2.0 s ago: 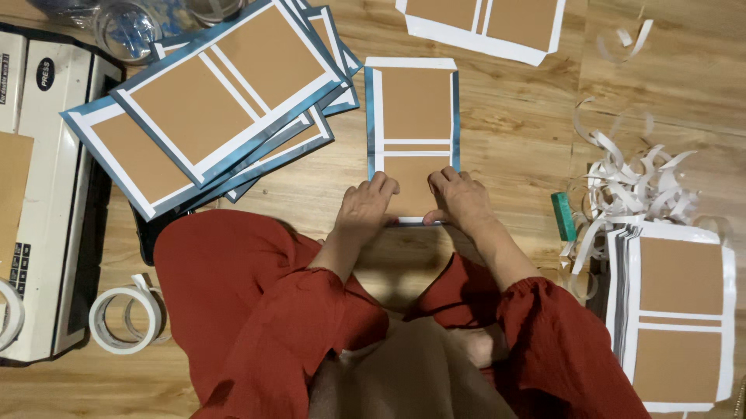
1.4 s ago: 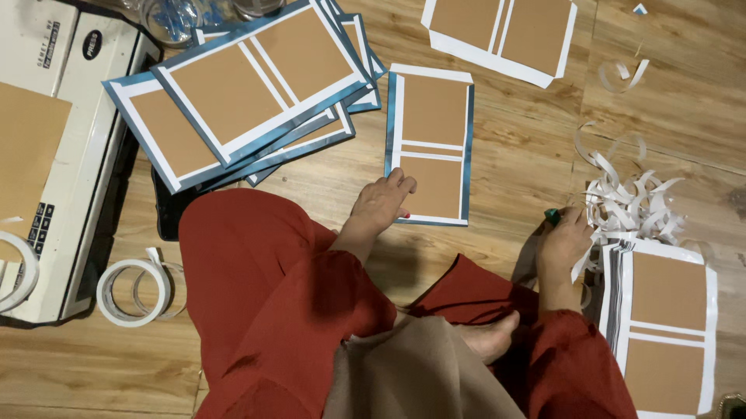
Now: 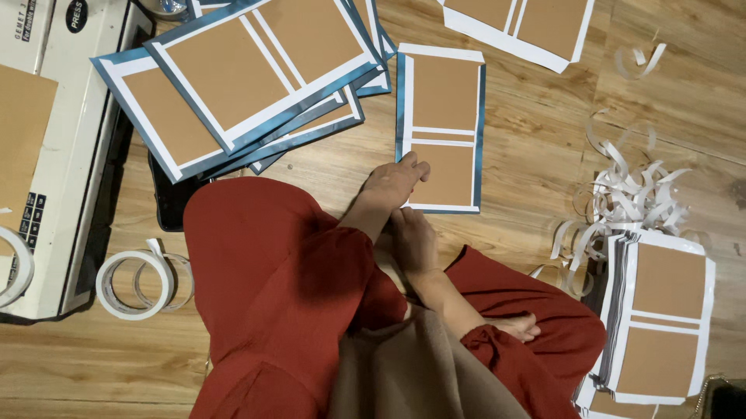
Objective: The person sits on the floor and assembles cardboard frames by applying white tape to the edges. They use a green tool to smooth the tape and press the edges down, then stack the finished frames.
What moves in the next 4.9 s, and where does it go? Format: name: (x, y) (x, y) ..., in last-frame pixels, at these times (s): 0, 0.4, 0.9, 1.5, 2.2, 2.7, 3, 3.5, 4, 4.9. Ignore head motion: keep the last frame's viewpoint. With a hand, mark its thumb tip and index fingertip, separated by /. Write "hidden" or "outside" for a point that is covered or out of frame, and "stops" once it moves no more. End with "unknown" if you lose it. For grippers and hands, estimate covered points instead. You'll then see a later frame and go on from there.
cardboard frame with blue and white edges: (441, 129) (440, 134) (465, 148) (439, 139) (436, 137) (434, 135) (434, 134) (435, 135) (432, 140) (428, 132)
green smoothing tool: (426, 216) (517, 219) (585, 242) stops
short white tape backing strip: hidden hidden hidden hidden (448, 217) (447, 216) (463, 212) hidden hidden hidden
left hand: (409, 188)/(417, 188) (407, 181)/(404, 160) (430, 165)/(424, 140) (435, 168)/(449, 142) (394, 191)/(409, 157) (393, 191)/(409, 157) (393, 190)/(410, 157) (393, 189)/(409, 158) (423, 200)/(425, 195) (414, 207)/(421, 190)
right hand: (401, 232)/(400, 229) (509, 224)/(517, 213) (479, 208)/(498, 192) (464, 202)/(478, 185) (406, 224)/(398, 221) (400, 219)/(398, 213) (491, 211)/(492, 207) (494, 199)/(491, 202) (464, 204)/(472, 202) (439, 207)/(455, 197)

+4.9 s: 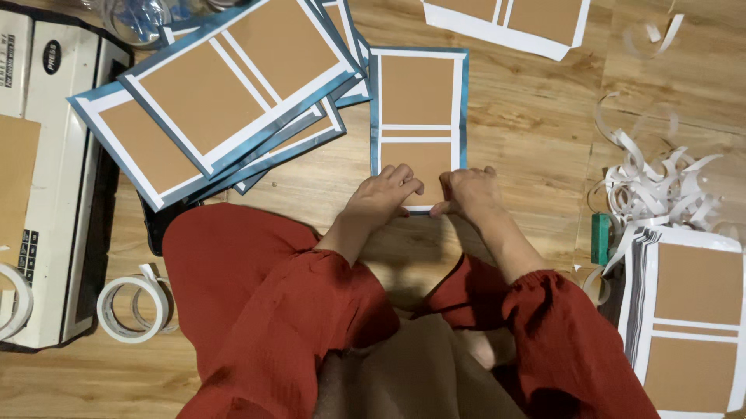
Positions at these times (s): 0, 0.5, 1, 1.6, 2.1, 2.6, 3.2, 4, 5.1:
cardboard frame with blue and white edges: (417, 132) (417, 129) (418, 124) (420, 124) (418, 125) (420, 126) (427, 171) (400, 166) (398, 165)
green smoothing tool: (600, 237) (597, 220) (388, 208) (425, 203) (417, 201) (524, 220) (520, 196) (489, 160) (442, 246)
left hand: (406, 211)/(412, 193) (400, 198)/(417, 183) (384, 168)/(403, 158) (387, 164)/(409, 153) (388, 167)/(409, 154) (381, 173)/(378, 145) (397, 135)/(416, 134) (417, 219)/(434, 175) (414, 222)/(436, 177)
right hand: (435, 209)/(452, 197) (596, 231)/(607, 227) (397, 221)/(399, 208) (423, 214)/(433, 208) (422, 209)/(434, 204) (483, 187)/(503, 174) (496, 214)/(528, 194) (492, 179)/(499, 169) (455, 252)/(458, 244)

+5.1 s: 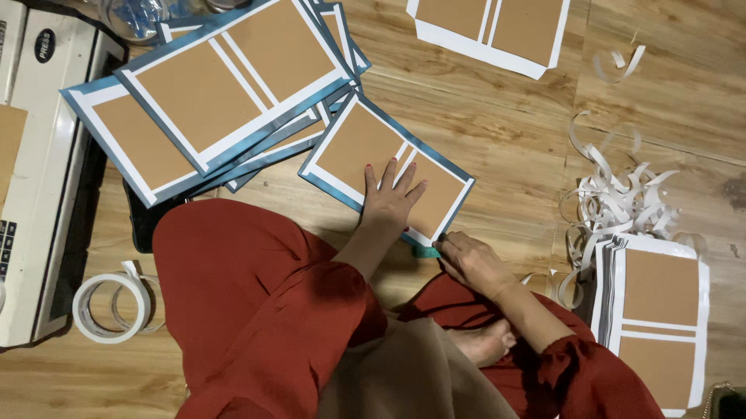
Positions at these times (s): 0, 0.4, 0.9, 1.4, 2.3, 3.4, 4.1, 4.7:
cardboard frame with blue and white edges: (388, 172) (387, 177) (374, 112) (228, 101) (231, 113) stops
cardboard frame with white flaps: (488, 24) (488, 24) (488, 24) outside (444, 142) (421, 185) (441, 186) (435, 181)
green smoothing tool: (428, 251) (554, 215) (562, 213) stops
left hand: (403, 227)/(425, 185) (362, 173)/(324, 142) (310, 125)/(297, 113) (214, 152)/(180, 122) (352, 188)/(354, 163) (354, 190)/(380, 177) (348, 203)/(381, 176) (399, 246)/(405, 197)
right hand: (441, 256)/(444, 250) (513, 216)/(529, 207) (476, 188)/(480, 181) (452, 52)/(449, 43) (409, 220)/(411, 213) (370, 226)/(371, 217) (611, 230)/(624, 227) (500, 194)/(505, 197)

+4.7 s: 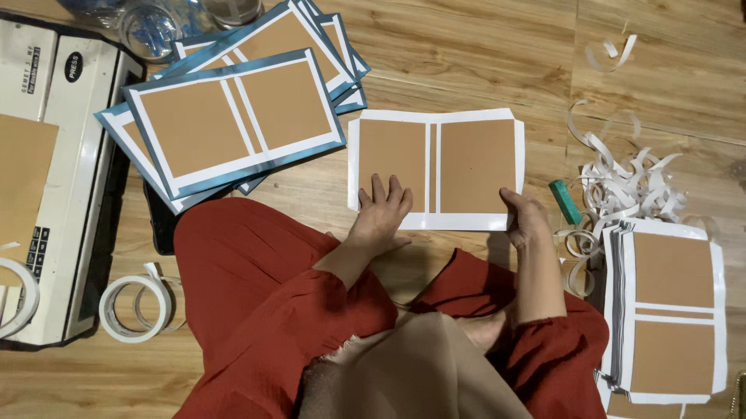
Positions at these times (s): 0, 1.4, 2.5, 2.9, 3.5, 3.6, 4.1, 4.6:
cardboard frame with white flaps: (435, 169) (434, 143) (432, 156) (437, 153) (417, 153) stops
green smoothing tool: (565, 201) (565, 201) (578, 185) (561, 180) (372, 209) (393, 199) (558, 215) (374, 208)
curled white paper strip: hidden hidden (585, 169) (505, 175) (386, 183) (388, 161) hidden hidden
left hand: (405, 241)/(408, 192) (409, 197)/(414, 175) (376, 199)/(385, 168) (362, 181)/(389, 164) (367, 174)/(390, 170) (367, 177)/(388, 170) (373, 195)/(386, 168) (366, 177)/(387, 169)
right hand: (502, 185)/(507, 189) (441, 200)/(453, 174) (557, 206)/(589, 185) (562, 192)/(576, 190) (381, 219)/(382, 204) (403, 215)/(406, 201) (555, 222)/(590, 209) (381, 209)/(375, 194)

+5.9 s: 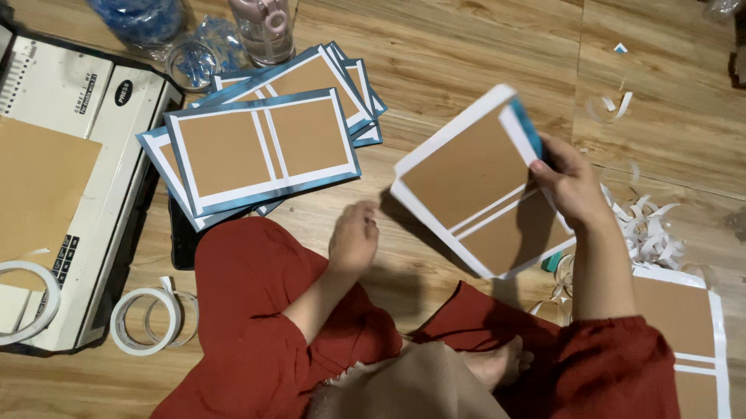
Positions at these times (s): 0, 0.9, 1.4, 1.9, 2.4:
cardboard frame with white flaps: (486, 192) (448, 201) (449, 202) (450, 203) (434, 194)
long white tape backing strip: hidden (463, 244) (464, 244) (591, 254) (533, 247)
left hand: (374, 226)/(376, 209) (384, 234)/(397, 199) (384, 234)/(397, 200) (381, 233)/(398, 198) (359, 224)/(379, 191)
right hand: (526, 165)/(529, 135) (399, 252)/(399, 251) (395, 250)/(396, 247) (662, 255)/(666, 261) (597, 232)/(601, 226)

